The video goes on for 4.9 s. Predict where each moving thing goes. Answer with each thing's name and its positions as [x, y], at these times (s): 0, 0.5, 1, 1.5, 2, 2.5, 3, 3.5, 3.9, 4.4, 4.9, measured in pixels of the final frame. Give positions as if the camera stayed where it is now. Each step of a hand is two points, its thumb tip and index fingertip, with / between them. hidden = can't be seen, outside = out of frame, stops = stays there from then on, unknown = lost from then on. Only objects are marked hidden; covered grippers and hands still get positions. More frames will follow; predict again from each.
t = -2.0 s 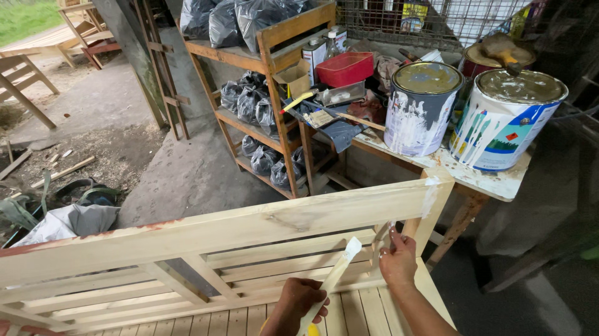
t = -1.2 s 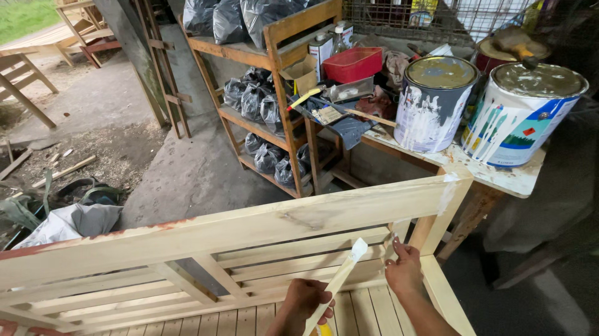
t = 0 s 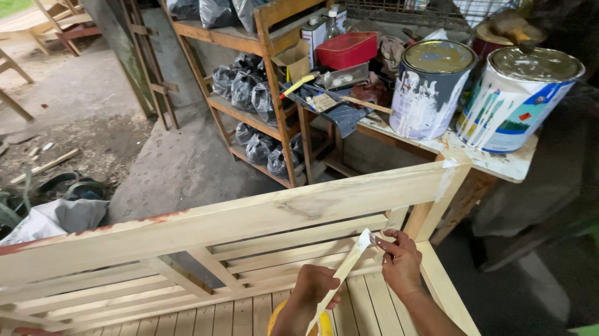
flat wooden stick with white putty tip: [339, 277] [350, 276] [352, 280] [345, 287] [344, 287] [347, 286] stops
left hand: [337, 282]/[339, 280] [346, 285]/[348, 283] [352, 286]/[354, 285] [343, 292]/[346, 290] [340, 294]/[343, 293] [346, 292]/[350, 293] [345, 291]/[349, 291] [346, 289]/[348, 288] [345, 290]/[349, 290] stops
right hand: [388, 255]/[374, 238] [399, 258]/[403, 233] [387, 255]/[392, 238] [379, 255]/[388, 231] [383, 248]/[390, 230] [393, 267]/[384, 251] [400, 264]/[405, 238] [394, 258]/[400, 235] [392, 260]/[400, 236] [391, 259]/[398, 236] [395, 265]/[390, 250]

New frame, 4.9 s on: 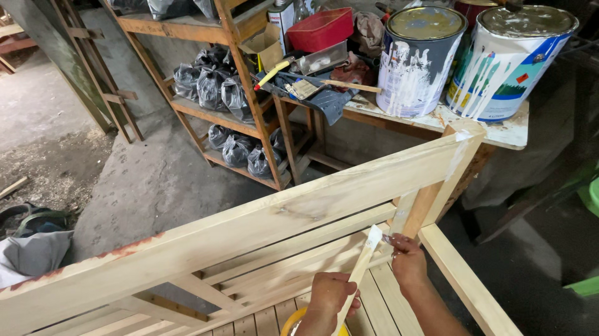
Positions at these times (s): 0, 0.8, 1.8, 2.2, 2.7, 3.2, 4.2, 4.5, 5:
right hand: [396, 249]/[389, 233] [396, 249]/[403, 221] [396, 248]/[398, 222] [388, 248]/[399, 218] [385, 245]/[397, 216] [393, 253]/[389, 231] [402, 242]/[397, 220] [397, 246]/[394, 218] [396, 251]/[392, 219]

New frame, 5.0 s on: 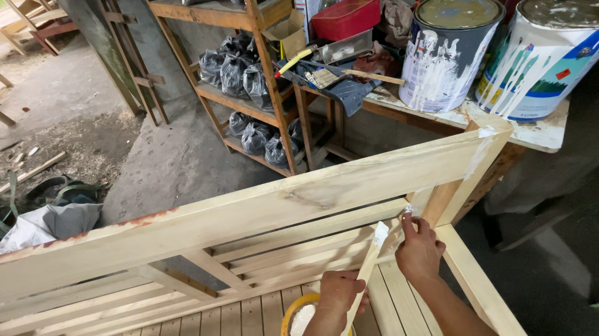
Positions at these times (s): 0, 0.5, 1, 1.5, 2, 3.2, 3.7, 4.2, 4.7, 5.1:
right hand: [408, 246]/[406, 214] [405, 246]/[406, 216] [400, 246]/[408, 216] [413, 247]/[406, 225] [414, 252]/[401, 237] [408, 246]/[406, 220] [408, 248]/[406, 222] [406, 246]/[408, 220] [409, 249]/[407, 221] [413, 258]/[404, 242]

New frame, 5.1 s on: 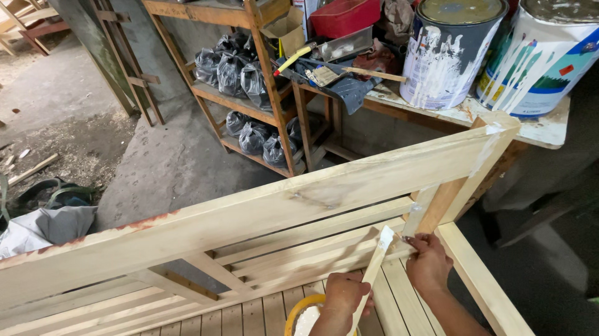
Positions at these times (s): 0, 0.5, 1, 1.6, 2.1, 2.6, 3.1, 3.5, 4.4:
right hand: [415, 255]/[406, 240] [411, 251]/[399, 236] [416, 247]/[407, 228] [410, 247]/[405, 222] [413, 253]/[402, 223] [407, 253]/[405, 220] [409, 251]/[405, 222] [409, 251]/[404, 220] [415, 249]/[407, 227]

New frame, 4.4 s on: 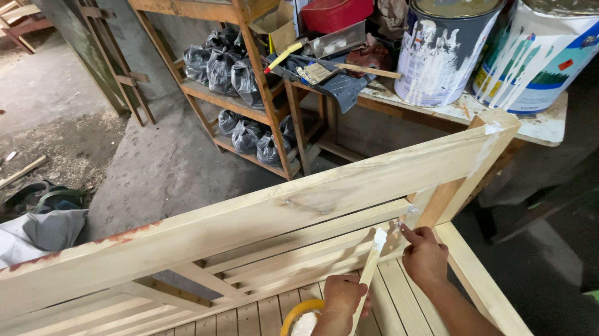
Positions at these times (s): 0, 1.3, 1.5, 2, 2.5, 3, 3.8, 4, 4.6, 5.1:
flat wooden stick with white putty tip: [365, 280] [362, 283] [366, 286] [366, 292] [368, 293] [367, 293] [368, 294] [365, 295] [364, 290] [364, 289]
left hand: [365, 288]/[367, 285] [361, 290]/[362, 286] [365, 294]/[367, 290] [366, 299]/[365, 295] [369, 302]/[370, 300] [366, 303]/[367, 299] [366, 304]/[370, 302] [364, 304]/[364, 300] [362, 300]/[362, 297] [361, 298]/[362, 296]
right hand: [411, 249]/[401, 227] [406, 251]/[401, 222] [406, 258]/[403, 225] [392, 267]/[400, 230] [385, 264]/[399, 231] [386, 263]/[400, 233] [401, 242]/[402, 233] [404, 232]/[388, 232] [399, 239]/[395, 233] [392, 244]/[396, 232]

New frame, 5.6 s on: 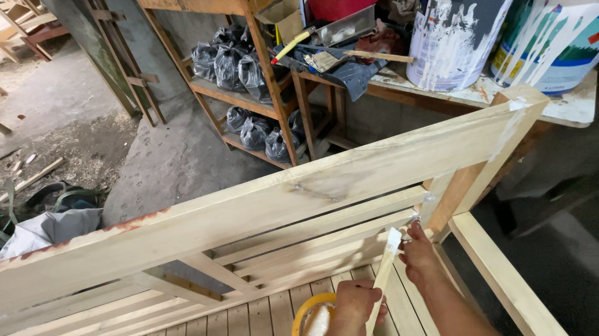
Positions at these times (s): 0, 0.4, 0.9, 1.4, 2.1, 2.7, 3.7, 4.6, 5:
flat wooden stick with white putty tip: [381, 282] [378, 282] [376, 281] [376, 279] [382, 279] [384, 280] [368, 287] [401, 301] [408, 294]
left hand: [379, 294]/[381, 289] [377, 294]/[377, 289] [375, 291]/[373, 287] [375, 289]/[377, 284] [380, 290]/[377, 285] [382, 293]/[382, 287] [367, 295]/[367, 291] [402, 314]/[403, 307] [407, 304]/[407, 302]
right hand: [404, 241]/[411, 222] [400, 249]/[410, 222] [403, 245]/[412, 224] [409, 250]/[415, 222] [410, 247]/[414, 226] [408, 243]/[414, 218] [402, 237]/[410, 215] [426, 260]/[406, 239] [445, 266]/[424, 249]

